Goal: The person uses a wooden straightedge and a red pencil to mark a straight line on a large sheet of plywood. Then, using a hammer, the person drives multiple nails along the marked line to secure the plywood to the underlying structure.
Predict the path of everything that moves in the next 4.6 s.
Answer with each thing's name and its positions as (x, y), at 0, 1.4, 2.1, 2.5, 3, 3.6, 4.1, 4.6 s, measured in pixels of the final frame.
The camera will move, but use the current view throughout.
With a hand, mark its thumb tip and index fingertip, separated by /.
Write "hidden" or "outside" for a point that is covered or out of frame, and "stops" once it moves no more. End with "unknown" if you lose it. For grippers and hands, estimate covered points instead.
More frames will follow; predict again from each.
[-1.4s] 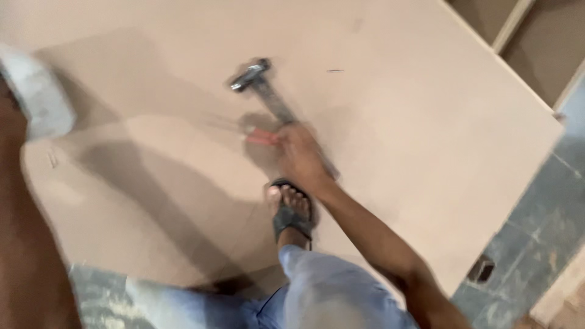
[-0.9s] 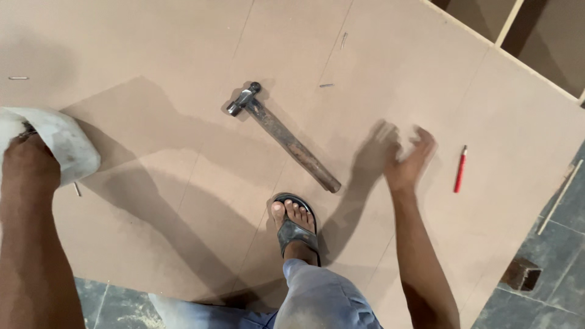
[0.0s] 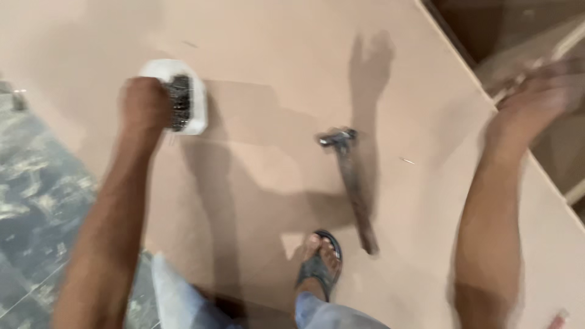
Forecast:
ball-peen hammer: (352, 186) (406, 132) (479, 81) (489, 77) (487, 77) (490, 74) (494, 72) (495, 72)
white plastic nail container: (172, 97) (201, 72) stops
steel nail: hidden hidden (477, 0) outside (523, 6) (518, 9) (513, 12) (513, 10)
left hand: (163, 92)/(164, 95) (338, 97)/(337, 96) (455, 11)/(463, 6) outside (497, 20)/(504, 15) (493, 23)/(499, 19) stops
right hand: (555, 71)/(530, 65) (396, 132)/(395, 145) (472, 76)/(460, 91) (484, 71)/(468, 85) (483, 71)/(467, 84) (489, 65)/(470, 80) (492, 63)/(470, 79) (482, 76)/(477, 73)

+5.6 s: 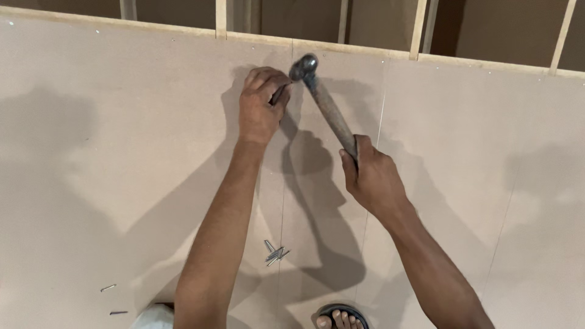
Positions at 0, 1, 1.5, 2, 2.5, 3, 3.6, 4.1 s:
ball-peen hammer: (336, 121) (346, 123) (337, 119) (351, 116) (345, 108) (370, 110) (345, 96) (333, 100)
steel nail: (292, 82) (286, 87) (284, 82) (304, 80) (304, 80) (304, 80) (304, 80) hidden
left hand: (288, 90)/(289, 83) (284, 92)/(283, 86) (284, 89)/(284, 82) (285, 141)/(289, 123) (280, 147)/(287, 124) (280, 147)/(285, 125) (279, 142)/(284, 120) (276, 141)/(279, 119)
right hand: (343, 153)/(355, 143) (345, 158)/(357, 147) (339, 154)/(350, 145) (352, 150)/(364, 138) (348, 140)/(359, 132) (358, 137)/(370, 129) (347, 135)/(356, 124) (343, 134)/(354, 128)

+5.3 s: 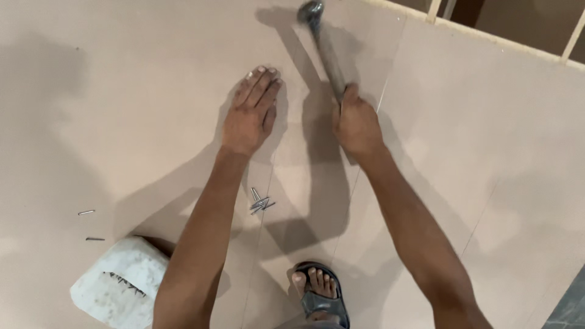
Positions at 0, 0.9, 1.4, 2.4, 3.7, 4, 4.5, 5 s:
ball-peen hammer: (333, 69) (390, 273) (414, 229) (395, 142) (387, 163) (388, 164) (394, 152) (404, 133)
small bunch of nails: (261, 202) (256, 231) (261, 218) hidden hidden hidden hidden hidden
steel nail: hidden hidden hidden (355, 94) (361, 89) (363, 90) (362, 87) (369, 80)
left hand: (270, 105)/(277, 84) (238, 217)/(239, 203) (239, 211)/(233, 201) (351, 100)/(350, 93) (359, 94)/(360, 90) (362, 95)/(361, 89) (359, 93)/(360, 86) (363, 86)/(368, 77)
right hand: (336, 102)/(348, 95) (382, 280)/(379, 283) (403, 234)/(398, 240) (388, 147)/(382, 157) (380, 164)/(371, 175) (380, 165)/(372, 173) (386, 167)/(391, 165) (399, 162)/(414, 160)

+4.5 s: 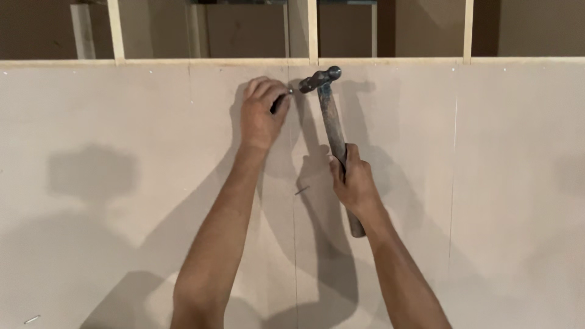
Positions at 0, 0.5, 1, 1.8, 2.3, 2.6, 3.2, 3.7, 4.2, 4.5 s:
ball-peen hammer: (336, 142) (332, 122) (338, 114) (334, 120) (345, 110) (354, 126) (360, 133) (342, 135) (361, 134) (355, 134)
steel nail: (290, 91) (292, 84) (292, 82) (287, 85) (310, 100) stops
left hand: (289, 98)/(286, 91) (289, 90)/(289, 81) (288, 90)/(287, 82) (285, 92)/(284, 85) (286, 107)/(285, 90) (301, 165)/(302, 144) (302, 173)/(302, 150) (299, 174)/(300, 150) stops
right hand: (332, 157)/(338, 154) (335, 150)/(349, 144) (340, 151)/(353, 142) (333, 152)/(347, 142) (345, 148)/(358, 142) (357, 158)/(367, 148) (357, 161)/(367, 154) (344, 164)/(354, 156) (353, 154)/(365, 145) (350, 156)/(360, 148)

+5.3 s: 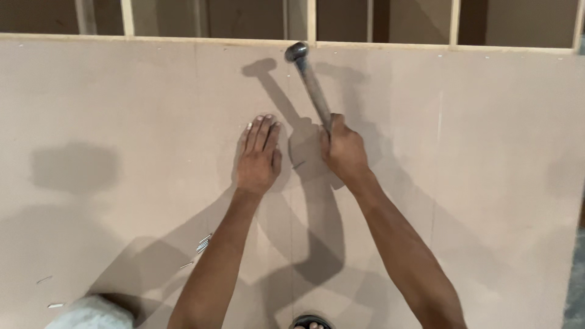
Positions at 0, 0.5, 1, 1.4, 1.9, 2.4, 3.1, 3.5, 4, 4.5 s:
ball-peen hammer: (319, 102) (320, 99) (325, 99) (330, 116) (335, 121) (335, 125) (335, 123) (334, 124) (340, 136) (327, 148)
steel nail: (299, 164) (299, 164) (299, 164) (299, 164) (296, 139) (283, 119) (285, 119) (284, 119) (288, 119) (289, 118)
left hand: (274, 147)/(275, 122) (273, 149)/(274, 123) (272, 149)/(274, 123) (273, 141)/(272, 121) (291, 142)/(289, 137) (276, 123)/(277, 117) (283, 123)/(283, 117) stops
right hand: (320, 131)/(329, 124) (322, 129)/(331, 118) (324, 127)/(331, 124) (325, 132)/(331, 135) (328, 130)/(327, 139) (327, 132)/(326, 140) (327, 131)/(328, 139) (327, 130)/(327, 139) (340, 164)/(348, 162) (335, 176)/(345, 167)

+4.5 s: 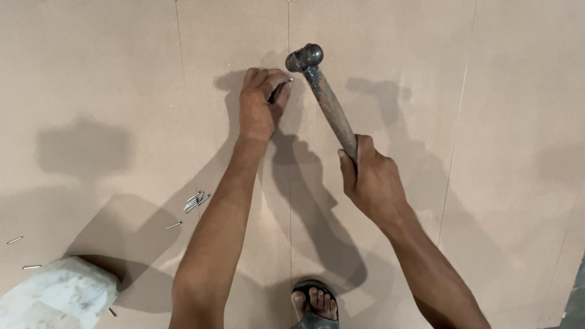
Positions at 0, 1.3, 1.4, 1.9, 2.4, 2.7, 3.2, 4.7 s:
ball-peen hammer: (335, 121) (332, 113) (341, 113) (323, 118) (327, 125) (335, 119) (339, 111) (327, 120)
left hand: (287, 86)/(287, 78) (281, 85)/(282, 76) (282, 83)/(282, 75) (283, 82)/(284, 74) (278, 151)/(279, 130) (278, 158)/(278, 134) stops
right hand: (342, 153)/(354, 144) (332, 149)/(344, 147) (338, 151)/(350, 144) (327, 149)/(339, 146) (330, 154)/(342, 149) (335, 154)/(345, 146) (340, 148)/(351, 139) (332, 149)/(342, 137)

